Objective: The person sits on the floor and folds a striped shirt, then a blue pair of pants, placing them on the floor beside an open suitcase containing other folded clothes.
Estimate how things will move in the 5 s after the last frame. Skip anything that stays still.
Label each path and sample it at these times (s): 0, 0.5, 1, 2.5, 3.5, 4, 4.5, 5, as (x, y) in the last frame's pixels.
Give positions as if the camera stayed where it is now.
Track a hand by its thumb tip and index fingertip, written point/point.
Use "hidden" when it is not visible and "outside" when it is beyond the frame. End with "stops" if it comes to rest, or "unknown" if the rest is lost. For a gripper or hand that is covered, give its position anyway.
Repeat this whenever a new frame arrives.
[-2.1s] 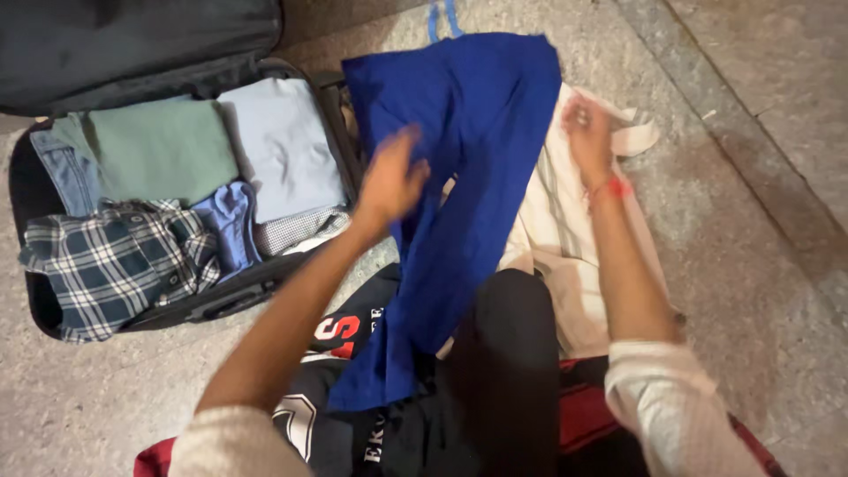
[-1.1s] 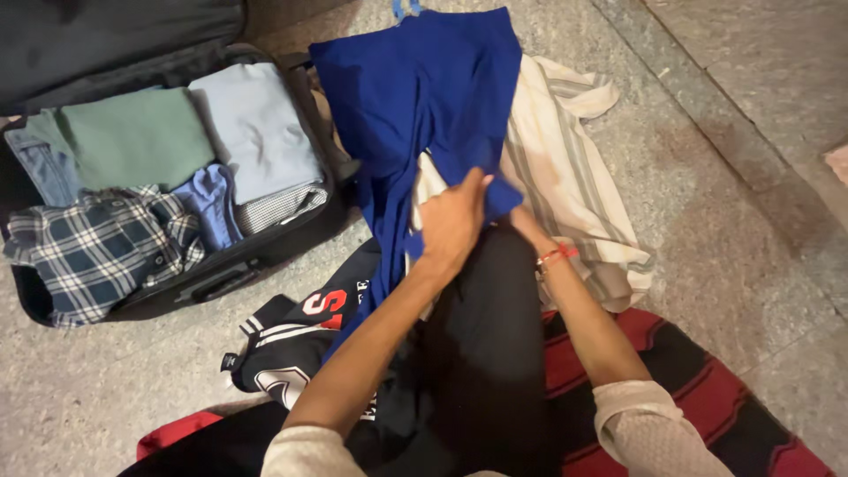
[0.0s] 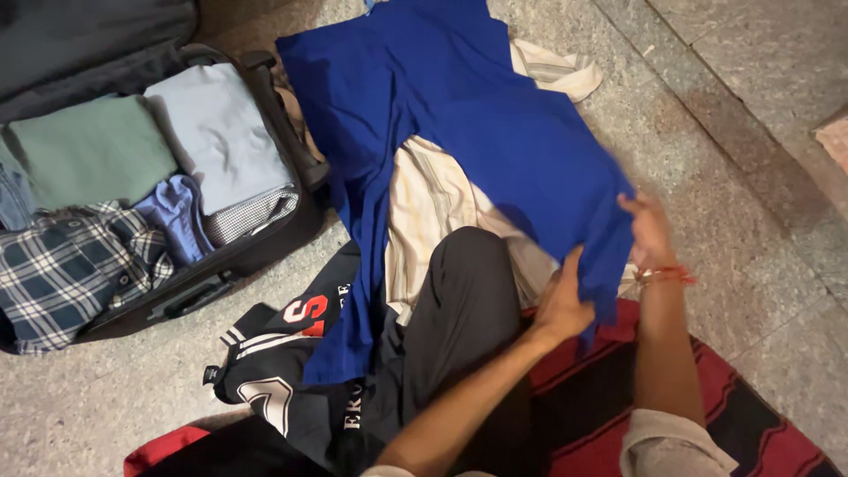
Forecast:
blue pants: (431, 130) (427, 126) (436, 124) (434, 129) (435, 138) (429, 142) (416, 140) (414, 139)
left hand: (590, 303)/(574, 246) (590, 286)/(594, 278) (591, 270)/(592, 286) (596, 341)/(551, 294) (349, 331)/(346, 328) (450, 338)/(431, 313) (388, 298)/(394, 278) (421, 305)/(401, 262)
right hand: (621, 194)/(614, 187) (606, 259)/(587, 260) (623, 253)/(622, 241) (607, 213)/(622, 211) (508, 195)/(510, 189) (425, 311)/(422, 300) (405, 293)/(413, 251) (409, 297)/(400, 275)

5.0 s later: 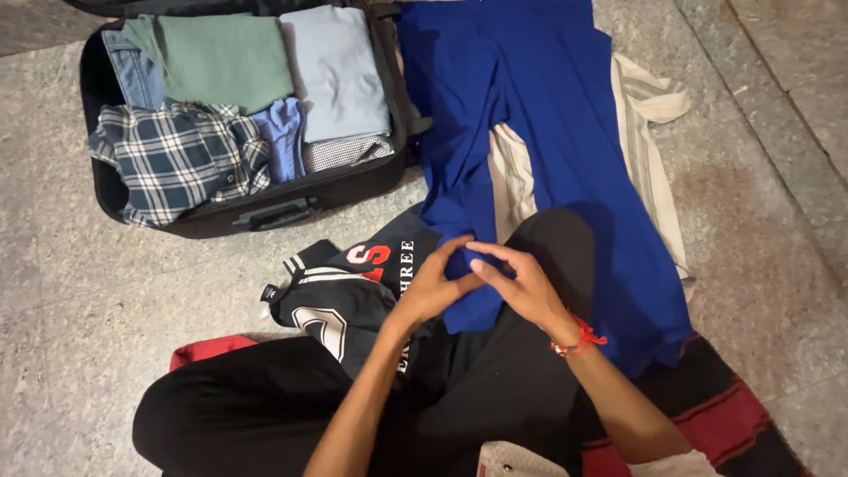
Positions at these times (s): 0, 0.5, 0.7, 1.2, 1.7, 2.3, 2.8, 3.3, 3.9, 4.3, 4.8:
blue pants: (517, 119) (516, 122) (518, 119) (523, 124) (527, 146) (526, 132) (532, 135) (527, 134) (531, 134) (530, 147) (526, 158)
left hand: (484, 277)/(471, 234) (472, 253)/(472, 261) (452, 252)/(451, 256) (467, 175)/(473, 168) (453, 258)/(435, 237) (472, 214)/(479, 183) (460, 279)/(455, 271) (463, 300)/(459, 271) (457, 288)/(450, 279) (461, 283)/(451, 290) (463, 296)/(443, 288)
right hand: (478, 265)/(471, 245) (474, 262)/(475, 232) (488, 251)/(497, 227) (545, 179)/(561, 137) (582, 226)/(581, 203) (581, 179)/(575, 153) (603, 263)/(591, 254) (586, 353)/(565, 351) (561, 360)/(555, 363) (587, 321)/(589, 317) (662, 193)/(666, 184)

